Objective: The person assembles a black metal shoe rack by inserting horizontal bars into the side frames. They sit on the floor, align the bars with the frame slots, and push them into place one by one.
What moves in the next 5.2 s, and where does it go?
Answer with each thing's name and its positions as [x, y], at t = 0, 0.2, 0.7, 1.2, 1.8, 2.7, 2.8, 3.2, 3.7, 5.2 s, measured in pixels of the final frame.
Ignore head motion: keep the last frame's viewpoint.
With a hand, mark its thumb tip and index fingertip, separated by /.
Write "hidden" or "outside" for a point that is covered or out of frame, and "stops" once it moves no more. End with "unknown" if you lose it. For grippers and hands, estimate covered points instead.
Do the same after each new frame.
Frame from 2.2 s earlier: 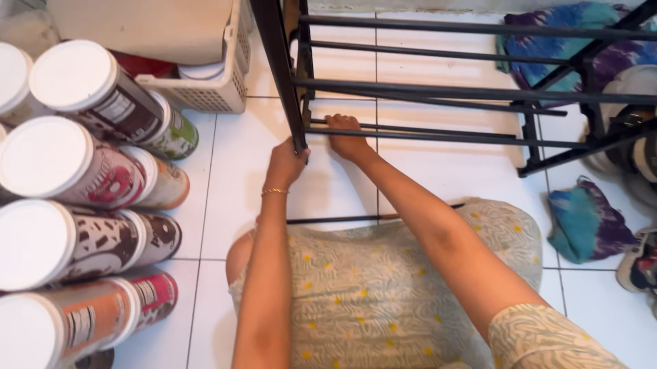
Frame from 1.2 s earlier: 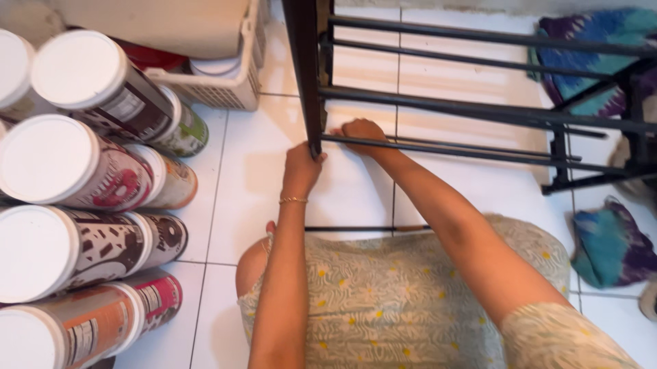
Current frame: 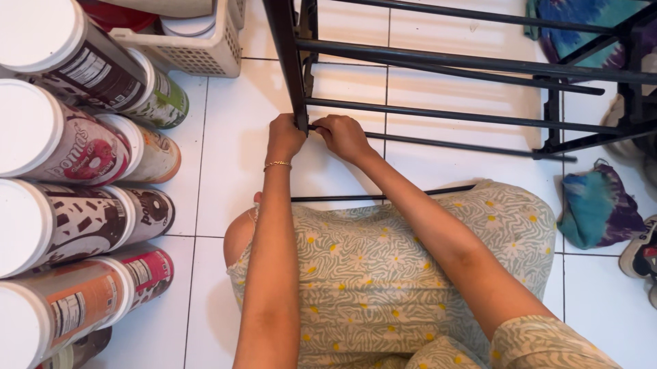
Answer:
black metal shoe rack: [454, 57] [454, 57] [452, 60] [448, 62] [443, 45] [421, 63] [420, 62] [423, 62] [427, 62] [463, 57]
black metal bar: [441, 144] [435, 144] [426, 137] [423, 138] [423, 136] [408, 136] [407, 135] [406, 134] [407, 134] [411, 143]
left hand: [304, 128]/[302, 126] [304, 128]/[303, 124] [305, 129]/[303, 126] [298, 129]/[294, 127] [352, 150]/[343, 154] [510, 146]/[524, 141] [509, 146]/[525, 139] [514, 145]/[533, 136] [512, 145]/[529, 138] [563, 84]/[577, 81]
right hand: [319, 130]/[315, 125] [319, 129]/[315, 126] [319, 130]/[315, 126] [312, 131]/[305, 128] [561, 155]/[557, 166] [541, 149]/[553, 138] [545, 147]/[553, 136] [540, 146]/[544, 141] [538, 145]/[541, 140] [621, 107]/[632, 95]

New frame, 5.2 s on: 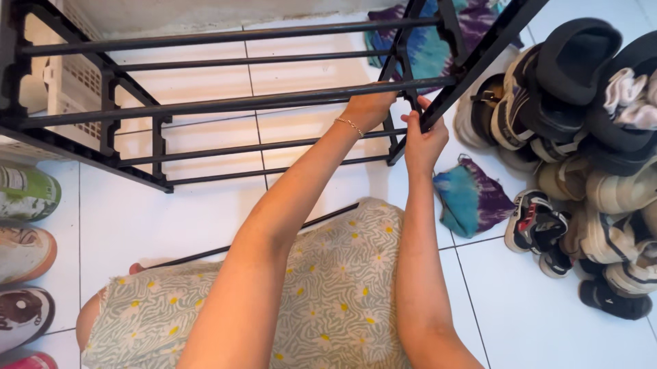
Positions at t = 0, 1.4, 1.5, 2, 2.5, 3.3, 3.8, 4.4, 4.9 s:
black metal shoe rack: [251, 100] [216, 105] [216, 105] [260, 71] [245, 60] [250, 59] [250, 59] [240, 58] [240, 58]
black metal bar: [282, 106] [237, 121] [237, 121] [237, 121] hidden hidden hidden hidden hidden
left hand: [383, 102]/[392, 97] [328, 149]/[325, 124] [203, 165]/[218, 163] [50, 31]/[55, 52] outside outside/[60, 1] outside outside outside
right hand: [414, 114]/[421, 102] [400, 138]/[435, 122] [415, 133]/[431, 129] outside outside outside outside outside outside

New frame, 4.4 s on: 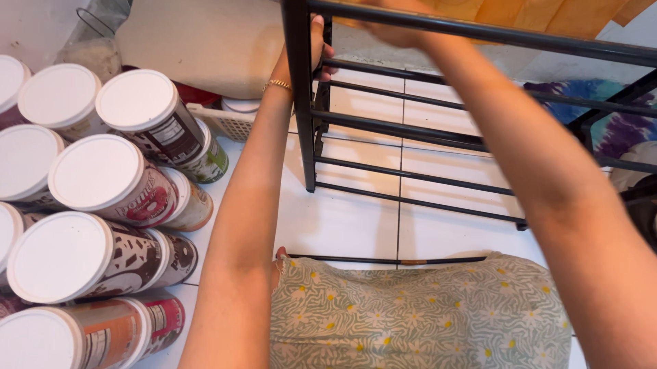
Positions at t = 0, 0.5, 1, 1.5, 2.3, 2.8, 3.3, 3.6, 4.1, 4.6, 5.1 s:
black metal shoe rack: [452, 97] [453, 97] [456, 97] [457, 104] [456, 105] [463, 105] [485, 114] [511, 104] [440, 87] [437, 95] [442, 94]
left hand: [320, 19]/[325, 24] [317, 18]/[324, 26] [317, 18]/[325, 28] [315, 23]/[324, 53] [316, 23]/[324, 60] [325, 28]/[331, 59] [300, 37]/[310, 60] [375, 135]/[381, 140] [619, 59]/[606, 59] [629, 49]/[626, 47] [630, 52]/[632, 52]
right hand: [361, 26]/[366, 20] [379, 28]/[391, 37] [381, 30]/[391, 30] [363, 27]/[384, 43] [361, 28]/[382, 45] [365, 22]/[387, 43] [409, 11]/outside outside [643, 50]/[623, 59] [656, 46]/[634, 54] outside/[638, 55]

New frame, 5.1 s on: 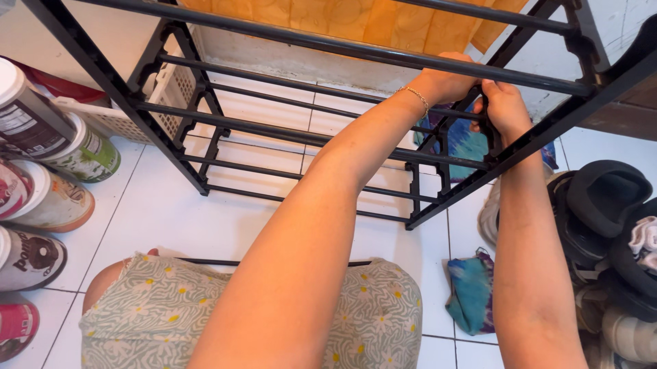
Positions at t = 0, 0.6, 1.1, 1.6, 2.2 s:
black metal shoe rack: [313, 105] [313, 105] [310, 99] [337, 106] [332, 104]
left hand: [473, 80]/[476, 81] [475, 68]/[471, 64] [43, 78]/[69, 86] [185, 18]/[198, 43] [189, 33]/[190, 33]
right hand: [485, 76]/[473, 83] [490, 75]/[474, 83] [420, 138]/[413, 142] [201, 20]/[207, 21] [196, 21]/[206, 20]

